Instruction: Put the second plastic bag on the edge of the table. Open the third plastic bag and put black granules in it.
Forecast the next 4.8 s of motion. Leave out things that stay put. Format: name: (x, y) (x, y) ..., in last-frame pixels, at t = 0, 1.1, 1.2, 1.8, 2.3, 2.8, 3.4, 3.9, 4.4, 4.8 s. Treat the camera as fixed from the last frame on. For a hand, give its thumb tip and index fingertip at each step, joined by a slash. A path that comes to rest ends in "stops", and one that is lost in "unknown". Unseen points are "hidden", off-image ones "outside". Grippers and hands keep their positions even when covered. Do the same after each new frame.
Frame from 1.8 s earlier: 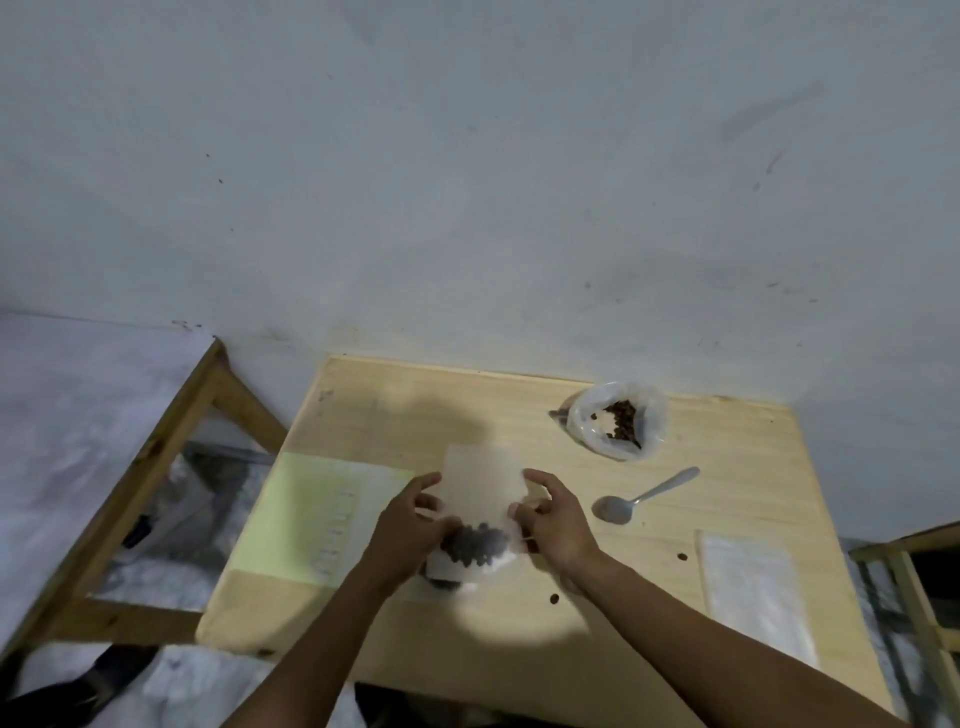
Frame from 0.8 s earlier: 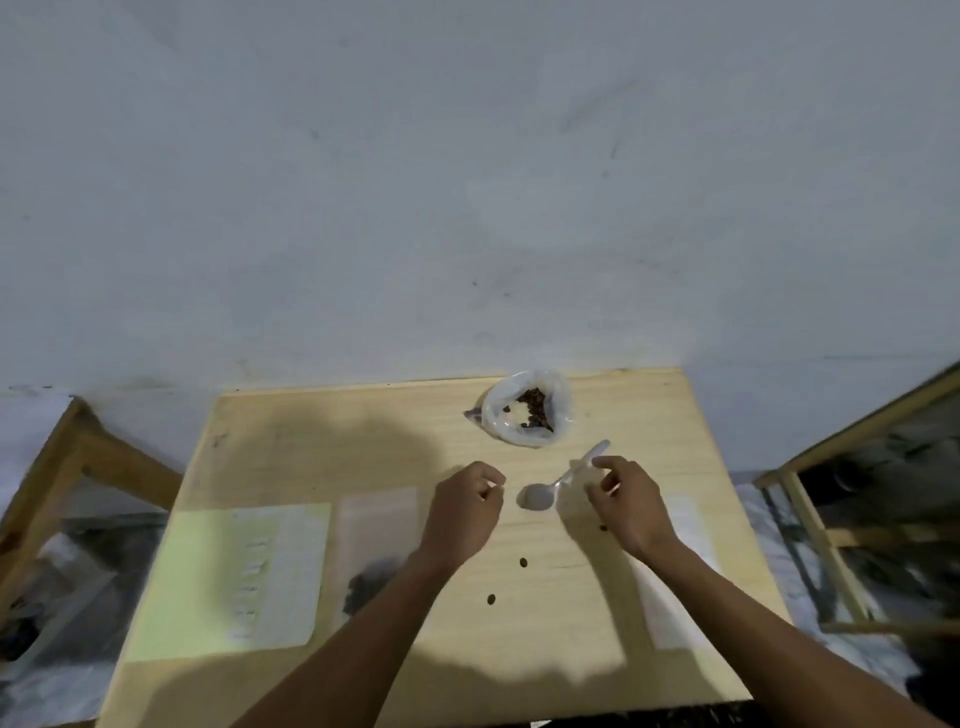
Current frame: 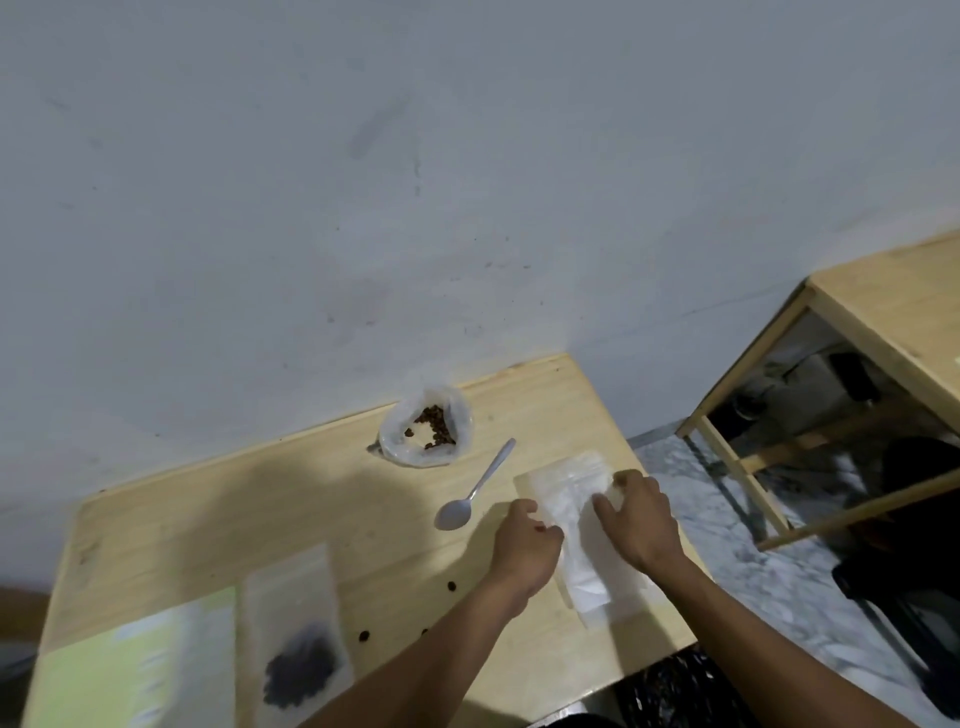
clear plastic zip bag: (585, 533) (409, 437) (407, 434) (416, 426) (402, 422) (416, 427) (410, 439) (348, 470) (341, 488) (351, 483)
metal spoon: (474, 489) (474, 489) (474, 489) (474, 489) (474, 489) (474, 489) (474, 489) (474, 489) (468, 496) (463, 420)
left hand: (551, 527)/(540, 507) (418, 410)/(421, 422) (414, 408)/(418, 423) (417, 425)/(414, 433) (400, 451)/(388, 434) (408, 450)/(407, 406) (430, 477)/(379, 423) (368, 489)/(319, 452) (360, 502)/(314, 471) (369, 502)/(329, 470)
right hand: (598, 495)/(615, 481) (419, 433)/(423, 431) (417, 428)/(422, 432) (435, 429)/(428, 448) (441, 400)/(443, 418) (445, 393)/(436, 392) (445, 405)/(435, 414) (483, 455)/(469, 458) (483, 491)/(484, 491) (511, 421)/(484, 415)

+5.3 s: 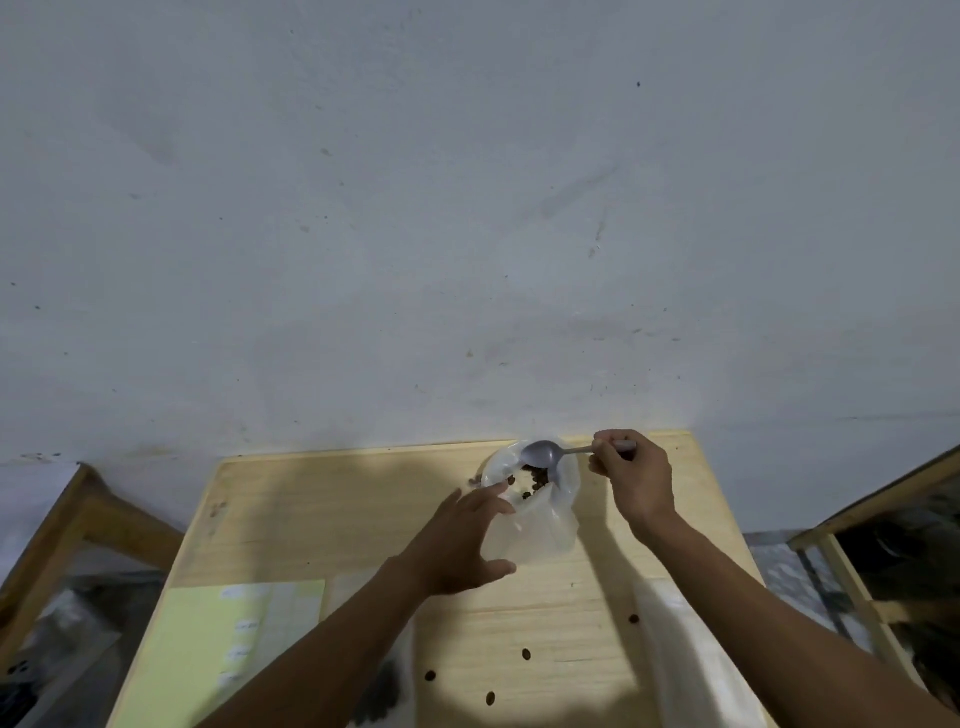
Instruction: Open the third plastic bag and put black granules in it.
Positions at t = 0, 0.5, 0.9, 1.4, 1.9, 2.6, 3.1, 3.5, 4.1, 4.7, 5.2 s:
clear plastic zip bag: (525, 531) (526, 528) (537, 536) (531, 533) (500, 520) (497, 525) (517, 526) (519, 530) (506, 521) (504, 516) (520, 529)
metal spoon: (573, 450) (572, 446) (571, 474) (567, 484) (604, 461) (601, 456) (566, 474) (541, 476) (596, 477) (567, 471) (571, 472)
left hand: (515, 565)/(511, 506) (514, 556)/(514, 500) (525, 568)/(523, 511) (518, 569)/(515, 512) (504, 550)/(482, 492) (499, 554)/(479, 500) (517, 556)/(505, 497) (508, 562)/(505, 504) (503, 557)/(488, 503) (508, 547)/(486, 493) (516, 566)/(505, 502)
right hand: (604, 444)/(597, 443) (587, 452)/(572, 447) (603, 468)/(585, 471) (600, 478)/(582, 482) (661, 439)/(636, 450) (646, 433)/(625, 441) (584, 471)/(569, 471) (552, 477)/(544, 484) (637, 468)/(619, 478) (590, 451)/(576, 460) (593, 469)/(581, 468)

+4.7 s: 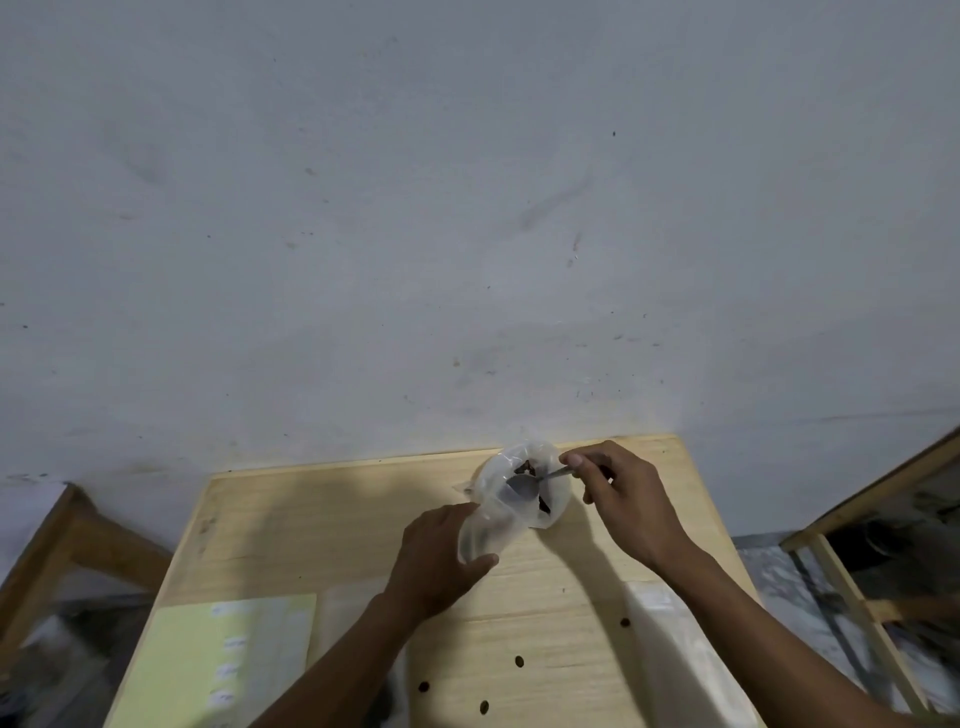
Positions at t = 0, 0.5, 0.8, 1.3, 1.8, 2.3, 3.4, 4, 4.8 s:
clear plastic zip bag: (494, 522) (511, 536) (516, 536) (499, 535) (496, 521) (456, 538) (481, 499) (487, 510) (492, 503)
metal spoon: (552, 474) (559, 478) (557, 498) (586, 474) (557, 479) (593, 531) (567, 558) stops
left hand: (499, 553)/(476, 501) (507, 572)/(495, 509) (510, 571)/(501, 509) (499, 568)/(486, 516) (501, 556)/(482, 507) (475, 561)/(443, 522) (494, 523)/(462, 476) (459, 466)/(465, 463) (472, 476)/(471, 484)
right hand: (575, 454)/(562, 464) (580, 473)/(569, 473) (583, 486)/(564, 496) (637, 458)/(615, 469) (578, 459)/(565, 470) (642, 497)/(625, 510) (541, 479)/(536, 477) (517, 459)/(514, 475) (490, 476)/(499, 479)

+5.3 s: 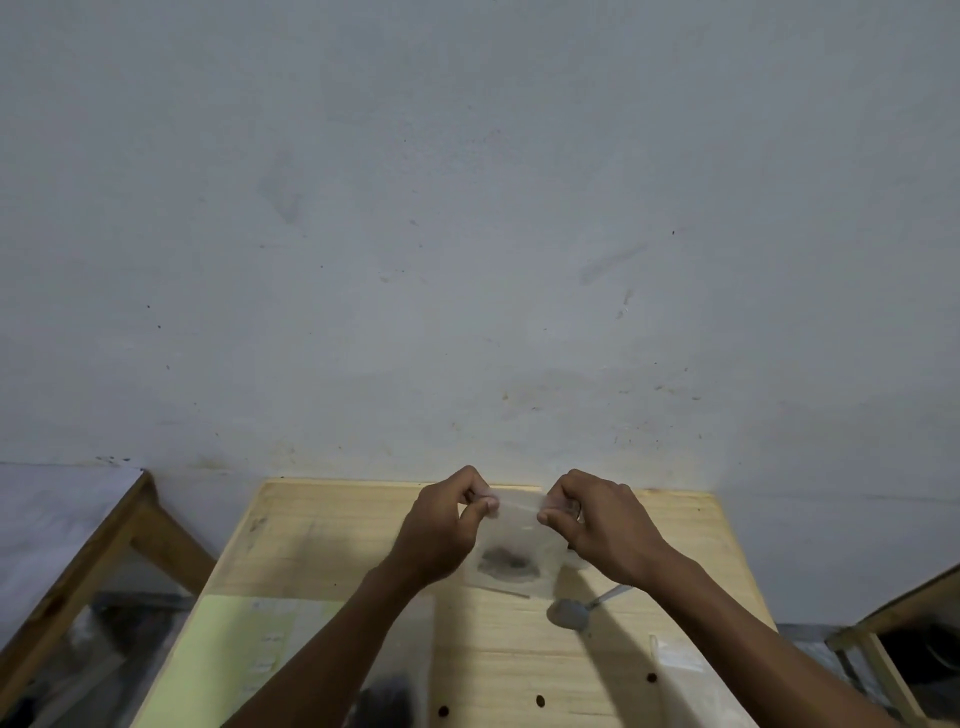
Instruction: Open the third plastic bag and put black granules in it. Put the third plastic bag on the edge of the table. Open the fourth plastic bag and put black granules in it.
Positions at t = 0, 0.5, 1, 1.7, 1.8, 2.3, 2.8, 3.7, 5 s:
clear plastic zip bag: (516, 543) (495, 558) (418, 616) (379, 678) (383, 680) (393, 650) stops
clear plastic zip bag: (699, 689) (699, 689) (699, 689) (699, 689) (699, 689) (699, 689) outside (550, 590) (564, 578)
left hand: (493, 501)/(491, 511) (451, 498)/(450, 510) (397, 635)/(382, 594) (367, 664)/(339, 620) (380, 634)/(360, 590) (606, 623)/(604, 606) (688, 721)/(679, 718) (532, 531)/(529, 538) (540, 537)/(536, 539)
right hand: (540, 509)/(557, 517) (513, 532)/(532, 544) (428, 650)/(453, 588) (407, 683)/(440, 634) (443, 650)/(472, 602) (694, 641)/(707, 606) (740, 727)/(752, 706) (589, 546)/(572, 563) (559, 552)/(574, 570)

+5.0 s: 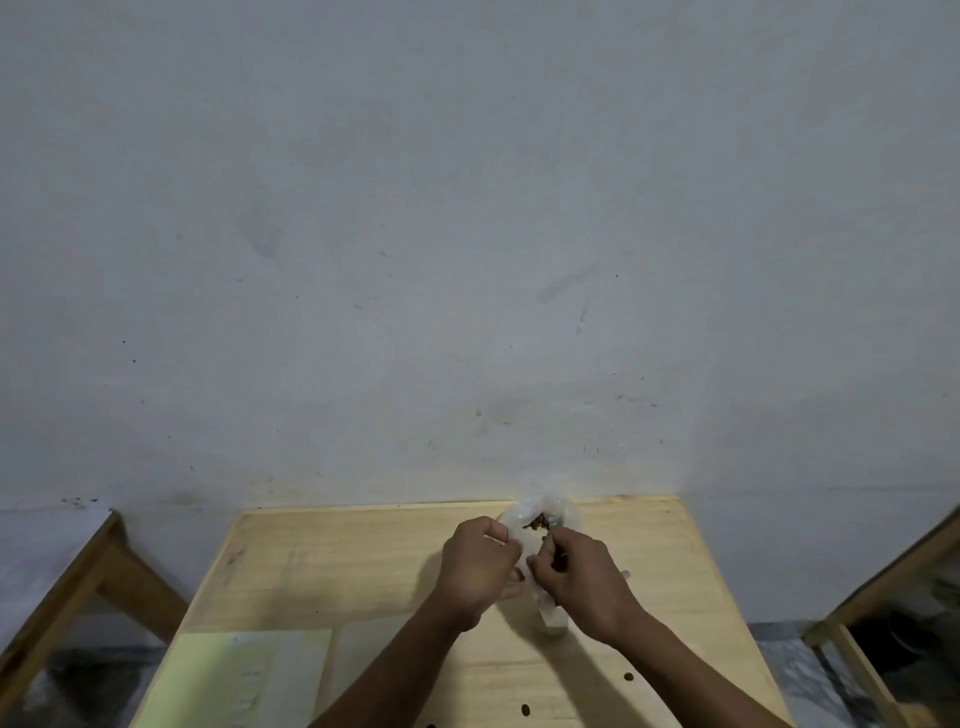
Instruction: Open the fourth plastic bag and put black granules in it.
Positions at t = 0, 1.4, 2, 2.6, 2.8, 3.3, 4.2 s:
clear plastic zip bag: (537, 578) (532, 519) (502, 520) (473, 530) (469, 543) (529, 570) (545, 547)
metal spoon: (577, 605) (577, 605) (577, 605) (573, 609) (584, 536) (572, 519) (582, 546)
left hand: (516, 545)/(513, 546) (552, 558)/(522, 496) (510, 543)/(487, 495) (481, 544)/(457, 512) (479, 559)/(456, 523) (527, 599)/(525, 554) (532, 580)/(526, 538)
right hand: (534, 557)/(548, 573) (572, 494)/(588, 507) (583, 542)/(584, 552) (596, 586)/(591, 597) (616, 537)/(607, 540) (596, 504)/(593, 506) (616, 541)/(594, 548)

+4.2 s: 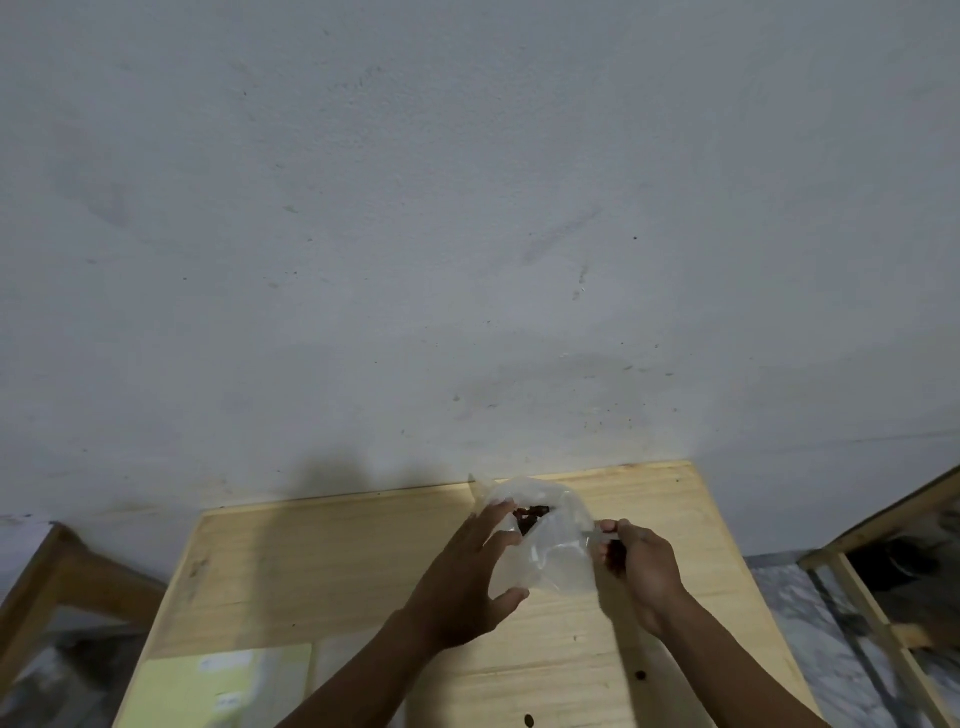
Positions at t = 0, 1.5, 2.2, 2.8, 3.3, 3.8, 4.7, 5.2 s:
clear plastic zip bag: (543, 563) (536, 573) (533, 578) (500, 547) (486, 547) (487, 575) (491, 552) (480, 569)
metal spoon: (585, 531) (570, 506) (577, 523) (592, 513) (598, 485) (594, 516) (544, 526) (566, 519)
left hand: (529, 589)/(521, 537) (527, 603)/(520, 542) (523, 607)/(518, 548) (499, 581)/(483, 525) (490, 578)/(466, 529) (486, 609)/(463, 558) (481, 589)/(463, 540) (475, 605)/(460, 553)
right hand: (623, 527)/(599, 535) (597, 517)/(580, 500) (625, 514)/(602, 522) (637, 470)/(614, 494) (645, 445)/(623, 459) (633, 501)/(614, 501) (567, 521)/(546, 531) (613, 503)/(592, 514)

